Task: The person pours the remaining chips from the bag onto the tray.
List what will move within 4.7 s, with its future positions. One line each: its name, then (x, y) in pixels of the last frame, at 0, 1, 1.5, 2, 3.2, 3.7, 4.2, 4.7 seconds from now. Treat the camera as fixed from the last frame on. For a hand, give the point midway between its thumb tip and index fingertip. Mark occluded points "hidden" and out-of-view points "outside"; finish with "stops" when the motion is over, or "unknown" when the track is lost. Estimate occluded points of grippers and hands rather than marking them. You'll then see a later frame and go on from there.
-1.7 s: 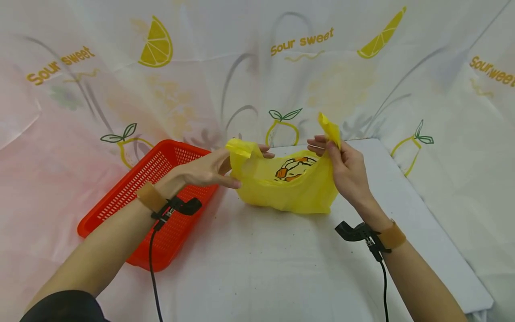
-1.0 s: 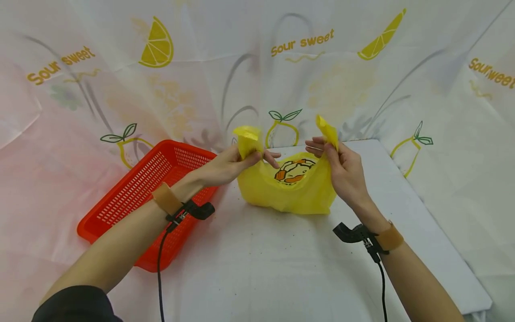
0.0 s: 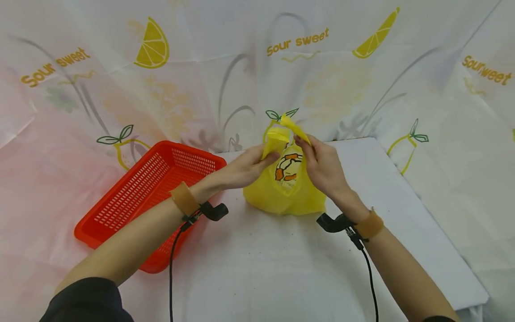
left hand: (279, 152) (290, 147) (286, 146) (284, 150) (281, 150) (290, 157) (288, 156) (286, 155)
right hand: (293, 138) (287, 160) (294, 141) (280, 135) (310, 135) (307, 135) (305, 142) (296, 143)

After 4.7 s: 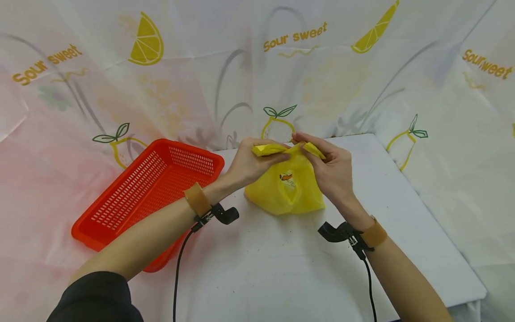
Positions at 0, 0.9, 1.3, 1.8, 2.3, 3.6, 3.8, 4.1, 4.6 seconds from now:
right hand: (294, 141) (299, 149) (287, 167) (283, 160) (288, 156) (289, 168) (291, 166) (299, 165) (297, 180)

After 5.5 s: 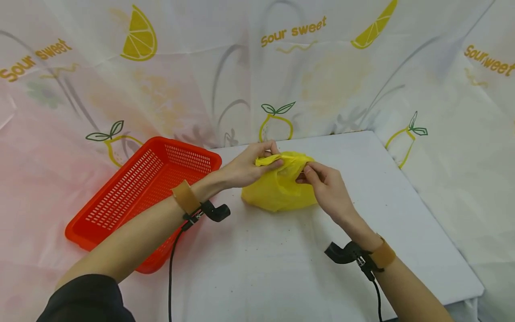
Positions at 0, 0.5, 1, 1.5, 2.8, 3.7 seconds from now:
left hand: (275, 165) (276, 168) (277, 169) (276, 165) (258, 157) (242, 156)
right hand: (295, 169) (294, 169) (296, 168) (301, 172) (318, 173) (333, 174)

